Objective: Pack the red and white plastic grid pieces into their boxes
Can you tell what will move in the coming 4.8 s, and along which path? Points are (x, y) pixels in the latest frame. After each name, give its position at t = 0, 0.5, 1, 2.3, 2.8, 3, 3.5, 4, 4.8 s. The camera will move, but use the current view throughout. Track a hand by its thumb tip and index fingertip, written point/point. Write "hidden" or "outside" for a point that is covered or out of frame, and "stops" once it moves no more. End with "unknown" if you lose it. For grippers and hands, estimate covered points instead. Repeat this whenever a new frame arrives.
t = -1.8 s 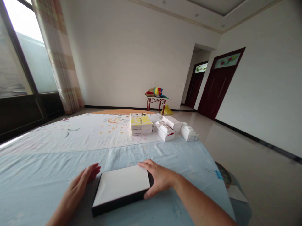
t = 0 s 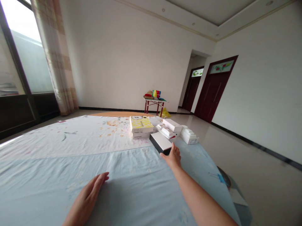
black box with white top: (161, 143) (158, 139) stops
yellow and white printed box: (141, 126) (141, 126) (141, 126) (141, 126) (140, 126) (140, 126) (132, 129) (135, 140) (138, 137)
left hand: (104, 177)/(110, 175) (105, 177)/(110, 176) (105, 178)/(111, 179) (105, 178)/(110, 180) (127, 133)/(125, 137) (130, 128)/(128, 128) (120, 131)/(125, 136) (119, 152)/(122, 152) (127, 149)/(130, 147)
right hand: (163, 153)/(173, 143) (146, 140)/(151, 134) (142, 130)/(143, 132) unknown

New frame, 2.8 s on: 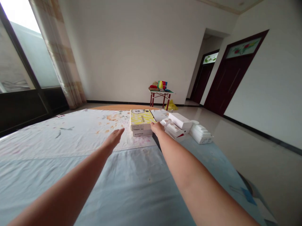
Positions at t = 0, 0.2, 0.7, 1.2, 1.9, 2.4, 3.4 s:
black box with white top: (156, 141) (156, 141) (156, 141) (156, 141) (162, 136) stops
yellow and white printed box: (142, 121) (141, 121) (131, 126) (133, 140) (137, 136) stops
left hand: (123, 131)/(122, 135) (128, 124)/(127, 123) (114, 129)/(122, 134) (111, 157)/(117, 155) (123, 152)/(127, 148) (114, 160)/(118, 157) (114, 162)/(118, 158)
right hand: (151, 122)/(154, 124) (150, 122)/(153, 124) (141, 127)/(146, 133) (180, 150)/(178, 154) (177, 148)/(172, 145) (203, 139)/(202, 138) (183, 130)/(189, 124)

